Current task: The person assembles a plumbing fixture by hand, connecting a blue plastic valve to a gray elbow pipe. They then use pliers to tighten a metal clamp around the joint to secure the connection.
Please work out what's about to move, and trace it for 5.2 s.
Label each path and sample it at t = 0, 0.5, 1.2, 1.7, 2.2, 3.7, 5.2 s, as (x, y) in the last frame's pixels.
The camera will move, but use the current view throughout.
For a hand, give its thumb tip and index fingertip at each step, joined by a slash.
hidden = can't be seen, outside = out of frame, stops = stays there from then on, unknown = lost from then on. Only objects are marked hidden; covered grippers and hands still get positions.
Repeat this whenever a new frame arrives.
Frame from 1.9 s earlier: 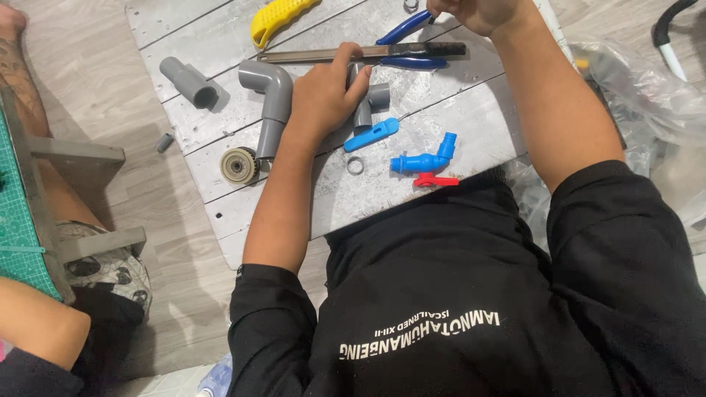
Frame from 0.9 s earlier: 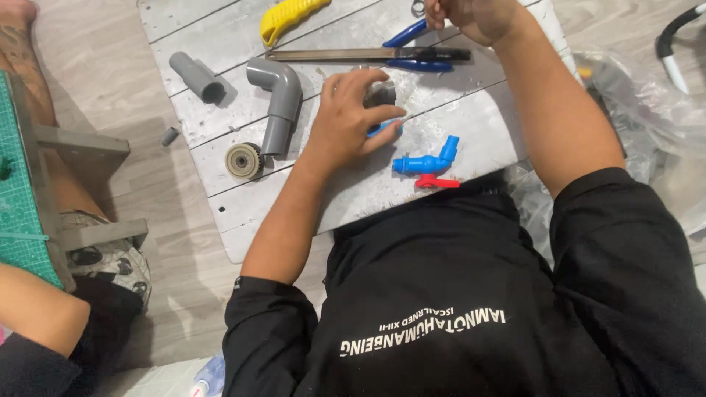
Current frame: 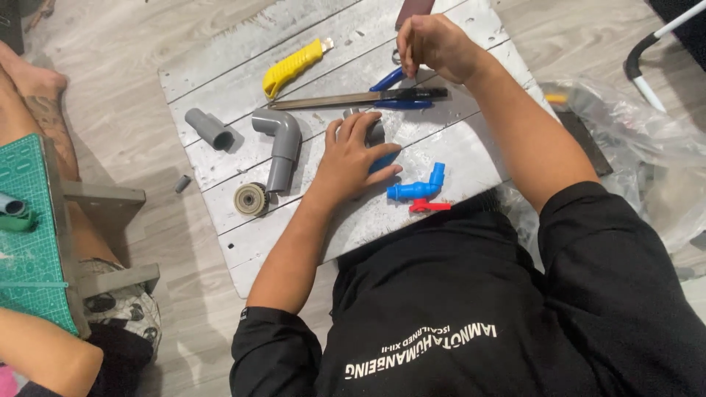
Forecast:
thin wooden-handled metal tool: hidden (416, 60) (417, 55) (428, 29) (427, 34) (425, 36) (391, 110)
right hand: (414, 25)/(404, 54) (412, 23)/(400, 53) (413, 17)/(401, 51) outside/(420, 14) outside/(414, 25) (424, 1)/(410, 32) (372, 80)/(389, 102)

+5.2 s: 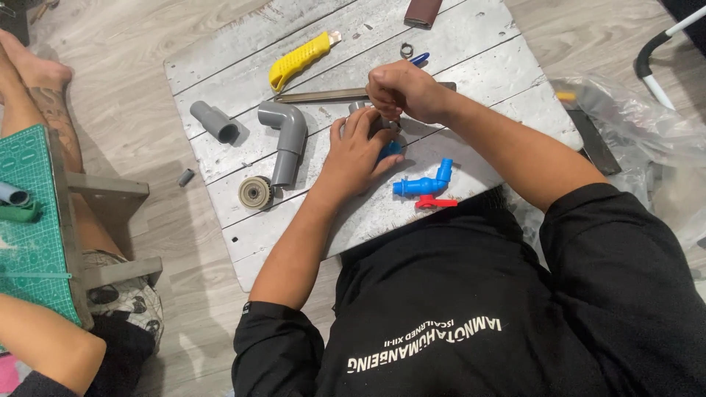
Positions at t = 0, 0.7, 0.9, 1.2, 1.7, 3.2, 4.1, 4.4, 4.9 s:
right hand: (377, 77)/(393, 100) (381, 70)/(406, 97) (377, 71)/(402, 100) (373, 83)/(398, 106) (380, 109)/(385, 131) (403, 76)/(404, 112) (405, 80)/(404, 115) (401, 82)/(400, 116) (390, 98)/(408, 131)

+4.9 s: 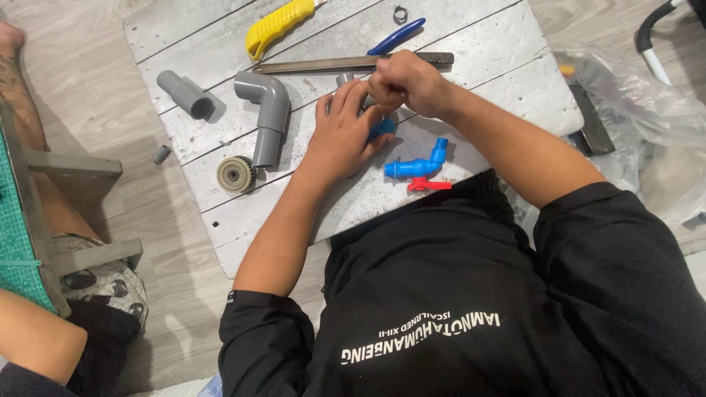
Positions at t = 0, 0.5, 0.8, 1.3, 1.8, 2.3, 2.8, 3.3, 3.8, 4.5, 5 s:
thin wooden-handled metal tool: (400, 83) (400, 88) (398, 91) (401, 88) (410, 70) (428, 57) (409, 72) (402, 67) (401, 77) stops
right hand: (381, 69)/(401, 107) (395, 68)/(410, 100) (386, 70)/(402, 103) (399, 64)/(410, 97) (410, 25)/(420, 67) outside/(440, 51) (414, 39)/(404, 61) (406, 31)/(405, 71) (401, 47)/(405, 81) (403, 52)/(408, 85) (398, 61)/(405, 90)

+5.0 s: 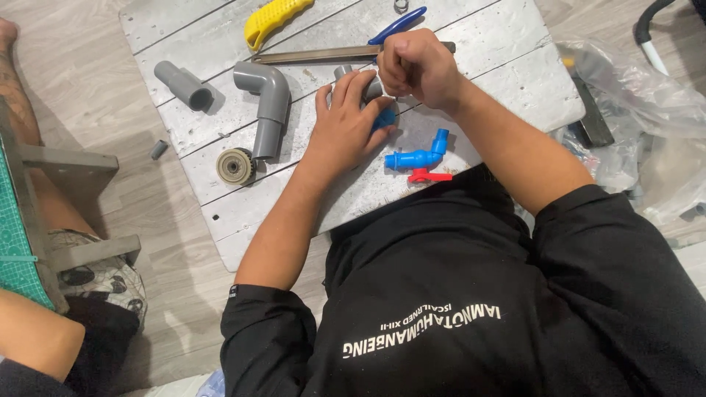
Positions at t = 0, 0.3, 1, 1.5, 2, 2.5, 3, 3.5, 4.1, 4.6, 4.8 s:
right hand: (399, 50)/(405, 79) (399, 46)/(408, 80) (406, 42)/(420, 74) (400, 53)/(418, 78) (396, 65)/(411, 83) (399, 66)/(412, 84) (405, 47)/(412, 86) (405, 44)/(416, 83) (402, 47)/(416, 83) (398, 49)/(411, 86) (394, 56)/(410, 88)

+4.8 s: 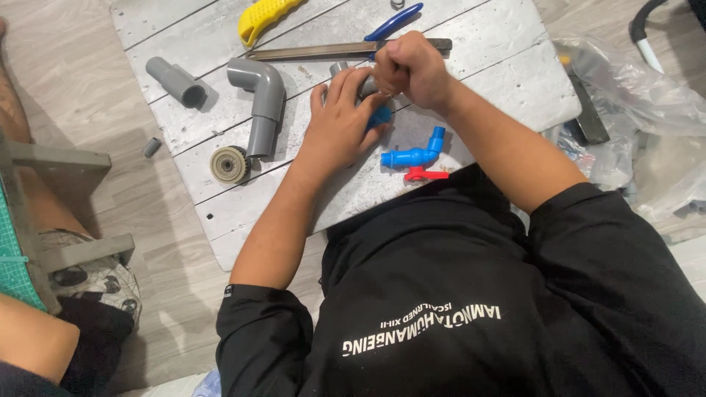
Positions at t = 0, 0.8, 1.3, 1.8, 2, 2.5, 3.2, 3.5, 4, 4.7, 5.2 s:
thin wooden-handled metal tool: (395, 72) (408, 66) (416, 63) (411, 66) (411, 66) (408, 72) (407, 69) (410, 64) (397, 64) outside outside
right hand: (389, 54)/(406, 86) (386, 75)/(411, 95) (432, 14)/(443, 55) (423, 27)/(438, 59) (423, 27)/(438, 60) (420, 32)/(435, 63) (416, 30)/(424, 75) (419, 21)/(422, 68) (400, 8)/(414, 54) outside outside

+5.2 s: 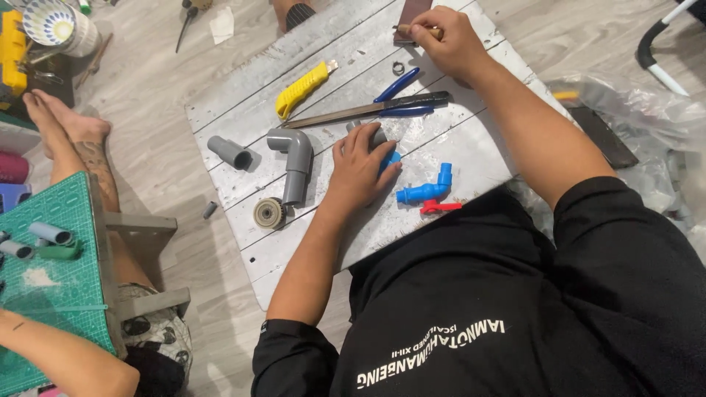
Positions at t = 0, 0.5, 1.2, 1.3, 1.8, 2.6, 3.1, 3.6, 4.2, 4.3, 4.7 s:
thin wooden-handled metal tool: (424, 31) (421, 26) (418, 33) (417, 34) (415, 25) (403, 16) (383, 29) (349, 61) (339, 78) (339, 81) (343, 89)
left hand: (398, 166)/(393, 144) (398, 168)/(391, 144) (396, 166)/(391, 145) (396, 166)/(391, 145) (396, 167)/(392, 144) (394, 157)/(388, 133) (379, 117)/(371, 88) (379, 124)/(368, 114) (388, 125)/(383, 107) (388, 124)/(380, 105) (377, 123)/(372, 104)
right hand: (415, 31)/(413, 31) (419, 26)/(415, 25) (419, 28)/(414, 28) (419, 28)/(413, 28) (411, 31)/(409, 30) (388, 77)/(372, 42) (372, 63)/(358, 57) (375, 88)/(334, 88) (373, 94)/(337, 107) (375, 89)/(337, 108) (370, 97)/(335, 101)

